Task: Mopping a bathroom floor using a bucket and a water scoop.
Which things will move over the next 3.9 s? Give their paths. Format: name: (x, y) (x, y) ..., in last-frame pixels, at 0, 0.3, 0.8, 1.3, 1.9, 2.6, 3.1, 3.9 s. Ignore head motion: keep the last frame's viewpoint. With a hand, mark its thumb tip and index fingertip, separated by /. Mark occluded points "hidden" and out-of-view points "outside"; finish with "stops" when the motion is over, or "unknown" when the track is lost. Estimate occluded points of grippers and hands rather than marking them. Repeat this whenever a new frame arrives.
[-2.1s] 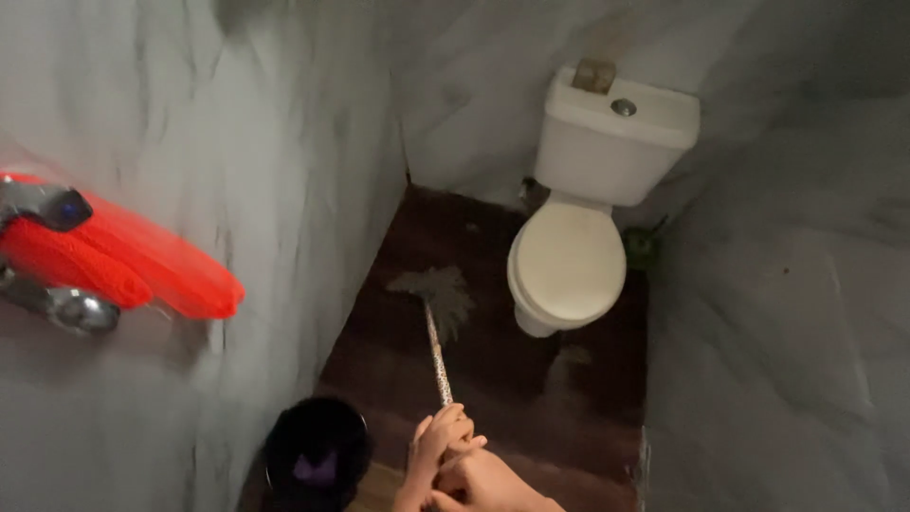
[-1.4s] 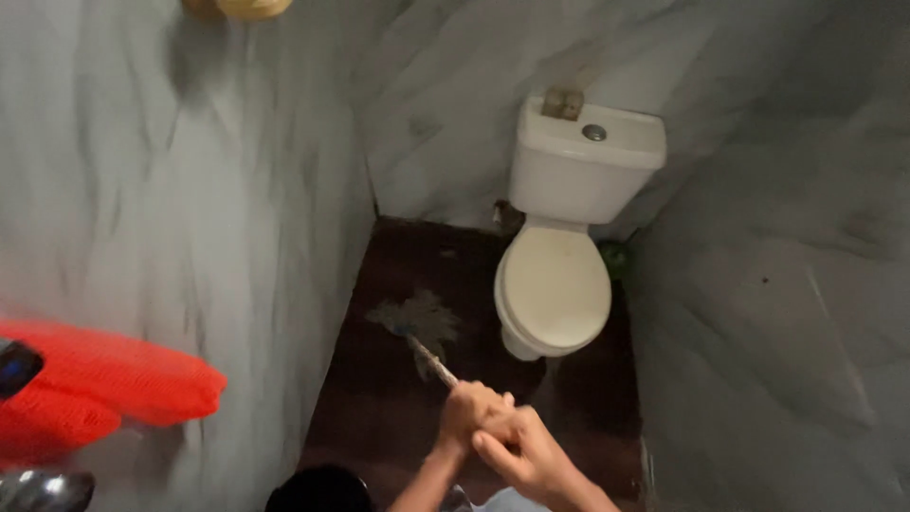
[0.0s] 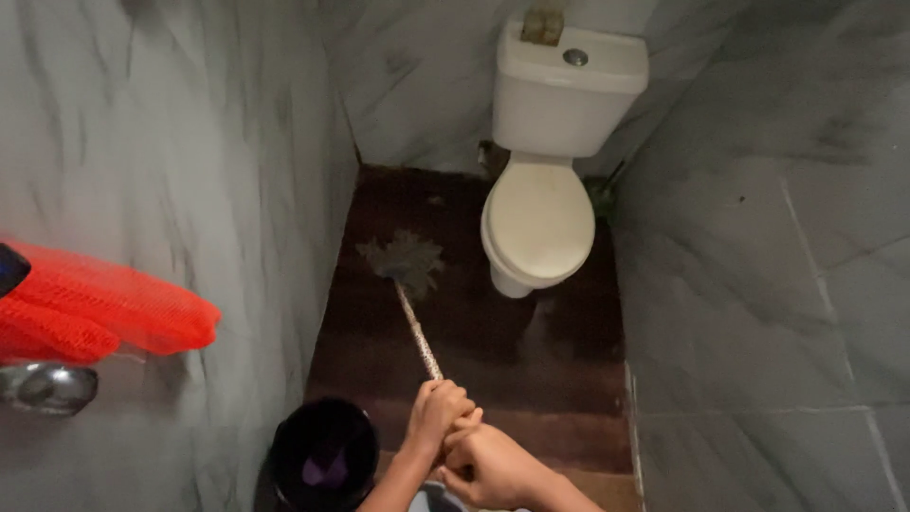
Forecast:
string mop with patterned handle: (412, 316) (413, 289) (394, 245) (388, 210) (380, 152) (378, 110) (387, 116) (382, 159)
left hand: (476, 409)/(462, 424) (469, 381)/(467, 386) (458, 317)/(446, 330) (434, 275)/(430, 284) (433, 229)/(429, 231) (399, 175)/(392, 178) (422, 183)/(419, 194) (426, 227)/(416, 232)
right hand: (445, 482)/(460, 488) (442, 435)/(458, 440) (414, 336)/(425, 354) (399, 306)/(408, 317) (400, 207)/(411, 215) (375, 160)/(385, 169) (409, 192)/(417, 198) (387, 250)/(397, 258)

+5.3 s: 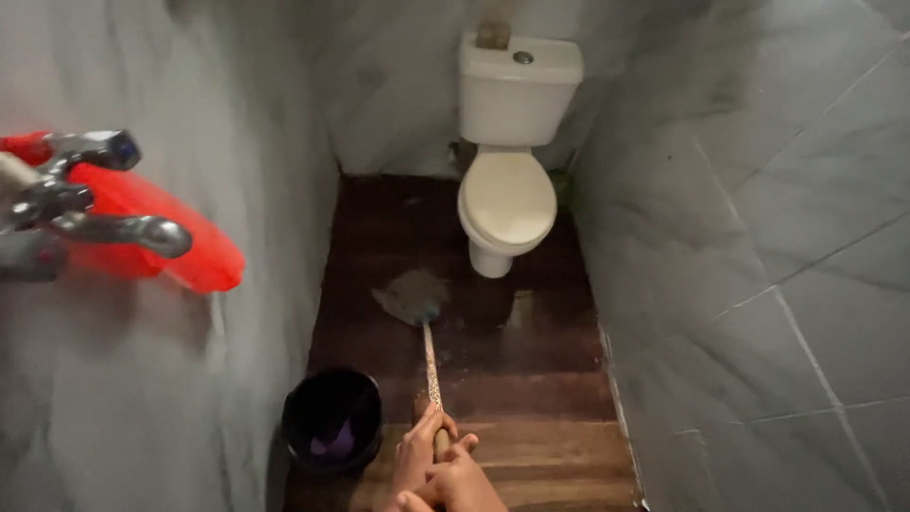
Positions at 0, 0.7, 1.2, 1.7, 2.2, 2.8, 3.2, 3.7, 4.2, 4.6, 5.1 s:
string mop with patterned handle: (429, 353) (395, 289) (372, 262) (363, 256) (380, 292) (465, 368) (469, 369) (468, 331) (463, 259) (434, 212) (407, 202)
left hand: (481, 438)/(448, 442) (424, 397)/(401, 398) (367, 308)/(359, 311) (349, 306)/(342, 310) (384, 362)/(370, 363) (475, 494)/(463, 460) (471, 484)/(472, 449) (461, 423)/(470, 413) (475, 323)/(463, 323) (440, 261)/(422, 254) (399, 245)/(391, 241)
right hand: (403, 501)/(422, 510) (350, 398)/(369, 421) (347, 325)/(353, 325) unknown

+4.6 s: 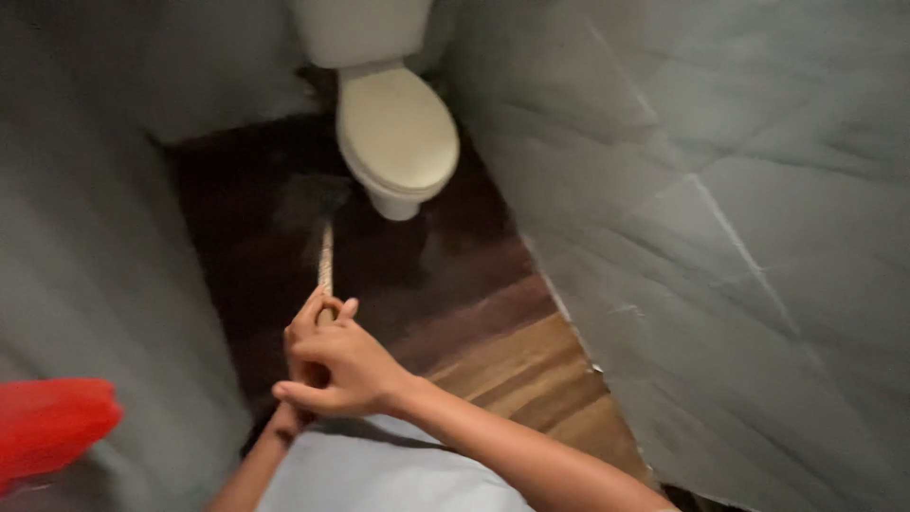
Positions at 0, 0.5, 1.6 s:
string mop with patterned handle: (327, 247) (285, 225) (304, 169)
left hand: (359, 305)/(335, 304) (298, 276)/(285, 272) (324, 227)/(334, 226)
right hand: (288, 396)/(313, 382) (233, 346)/(244, 340) (272, 257)/(284, 260)

